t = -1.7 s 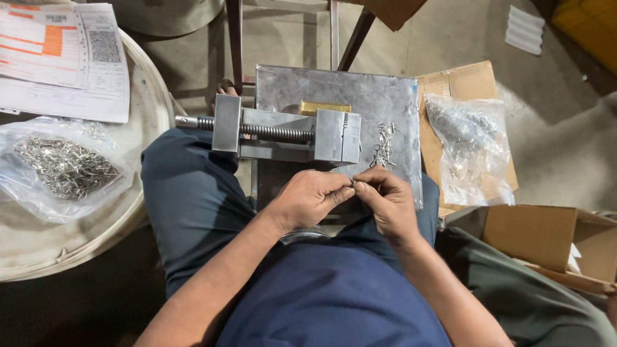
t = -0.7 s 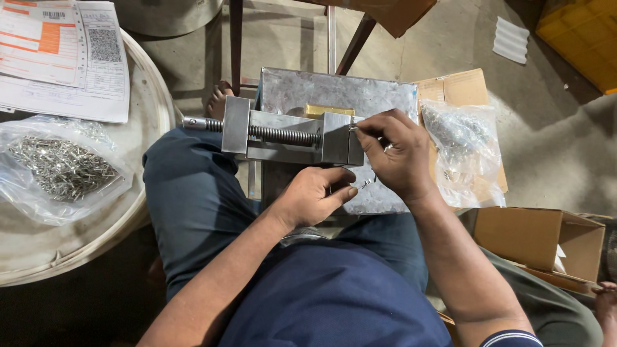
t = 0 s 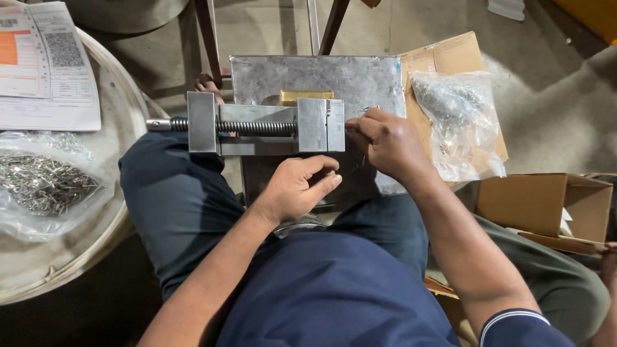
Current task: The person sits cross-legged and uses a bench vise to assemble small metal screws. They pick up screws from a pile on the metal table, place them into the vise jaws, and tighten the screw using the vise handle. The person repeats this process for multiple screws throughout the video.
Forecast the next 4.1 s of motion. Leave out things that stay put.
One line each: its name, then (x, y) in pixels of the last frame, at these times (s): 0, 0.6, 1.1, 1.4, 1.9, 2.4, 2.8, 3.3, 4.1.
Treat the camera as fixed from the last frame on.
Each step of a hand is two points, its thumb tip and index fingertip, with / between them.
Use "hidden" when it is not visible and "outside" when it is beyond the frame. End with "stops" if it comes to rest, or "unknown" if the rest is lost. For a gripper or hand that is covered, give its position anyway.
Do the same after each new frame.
small metal screw: hidden hidden (340, 166) (345, 129) (333, 112) (334, 110) (327, 113) hidden hidden
right hand: (349, 134)/(350, 128) (349, 131)/(351, 122) (347, 168)/(349, 163) (353, 131)/(358, 126) (341, 113)/(345, 109) (340, 110)/(345, 106) (336, 117)/(334, 110) (376, 170)/(376, 163) (353, 171)/(358, 166)

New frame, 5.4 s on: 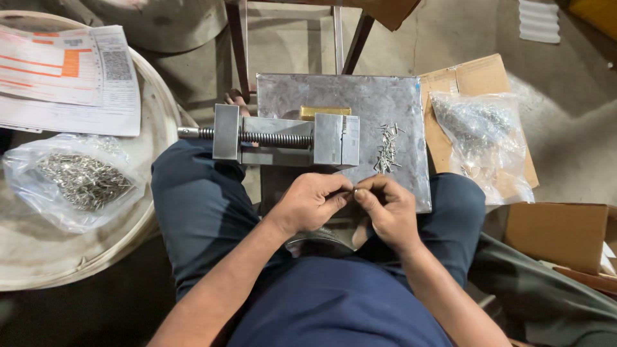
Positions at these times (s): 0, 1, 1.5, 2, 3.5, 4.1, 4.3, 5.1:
small metal screw: (353, 190) (341, 127) hidden hidden hidden hidden hidden hidden
small metal screw: hidden hidden (360, 183) (358, 188) (334, 132) (335, 130) (334, 131) hidden
left hand: (348, 199)/(351, 191) (349, 193)/(351, 181) (344, 194)/(346, 186) (354, 200)/(352, 189) (347, 189)/(349, 183) (346, 189)/(347, 182) (346, 188)/(347, 178) (341, 194)/(341, 185)
right hand: (359, 193)/(361, 189) (352, 130)/(348, 122) (385, 193)/(386, 187) (367, 186)/(370, 181) (350, 135)/(349, 130) (348, 135)/(346, 128) (350, 137)/(346, 128) (403, 184)/(406, 177)

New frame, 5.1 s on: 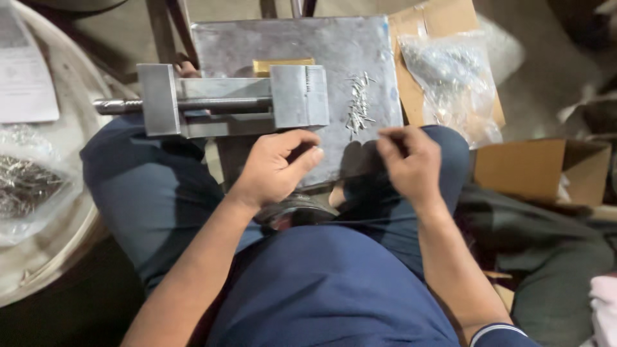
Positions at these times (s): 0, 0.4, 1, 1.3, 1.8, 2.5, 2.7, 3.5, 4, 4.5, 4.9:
small metal screw: hidden hidden hidden hidden (345, 151) (332, 157) (332, 157) (329, 157) (327, 157) (330, 159) (331, 165)
left hand: (318, 156)/(317, 147) (321, 155)/(318, 146) (320, 155)/(317, 147) (322, 155)/(319, 145) (326, 159)/(323, 142) (326, 163)/(322, 164) (327, 163)/(323, 165) (327, 163)/(318, 169) (324, 169)/(311, 176) (334, 173)/(326, 171) (336, 178)/(331, 170)
right hand: (382, 137)/(384, 130) (360, 140)/(364, 130) (373, 149)/(370, 139) (358, 149)/(356, 140) (354, 155)/(355, 150) (344, 156)/(339, 152) (337, 160)/(340, 154) (333, 160)/(334, 154) (334, 152)/(334, 149) (336, 153)/(336, 153) (334, 160)/(337, 158)

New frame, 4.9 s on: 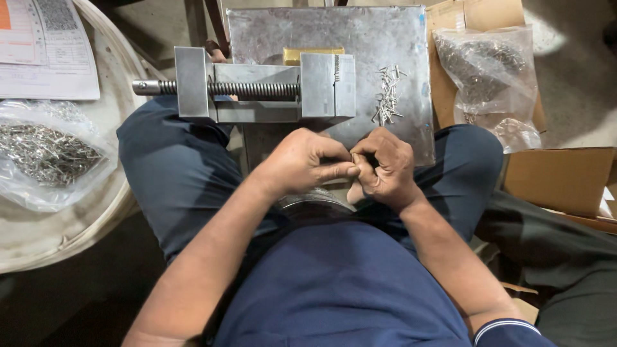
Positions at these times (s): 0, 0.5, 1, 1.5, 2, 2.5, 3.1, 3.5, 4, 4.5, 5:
small metal screw: (352, 159) (356, 146) (360, 116) (343, 78) (334, 95) hidden hidden hidden hidden hidden hidden
small metal screw: hidden hidden hidden hidden hidden hidden hidden hidden (370, 132) (361, 139) (353, 146)
left hand: (356, 173)/(351, 164) (352, 158)/(353, 148) (347, 151)/(349, 142) (340, 145)/(344, 134) (343, 148)/(346, 143) (337, 151)/(336, 144) (346, 151)/(343, 143) (349, 156)/(346, 142) (348, 154)/(347, 145) (348, 155)/(347, 143) (347, 152)/(338, 155)
right hand: (355, 154)/(358, 152) (364, 148)/(366, 144) (367, 121)/(368, 116) (352, 79)/(353, 76) (344, 99)/(341, 90) (405, 131)/(408, 125) (389, 131)/(391, 124) (396, 132)/(395, 122) (390, 144)/(390, 134) (374, 145)/(377, 139) (363, 147)/(363, 141)

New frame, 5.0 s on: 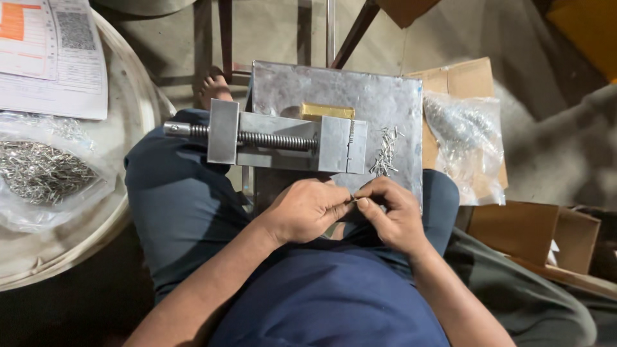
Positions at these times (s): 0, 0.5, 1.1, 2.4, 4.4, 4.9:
small metal screw: (352, 200) (362, 159) (354, 141) hidden hidden hidden
left hand: (350, 209)/(341, 209) (348, 201)/(350, 190) (347, 202)/(349, 193) (345, 203)/(345, 192) unknown
right hand: (362, 202)/(362, 197) (369, 162)/(374, 159) (359, 145)/(362, 143) (401, 162)/(403, 157) unknown

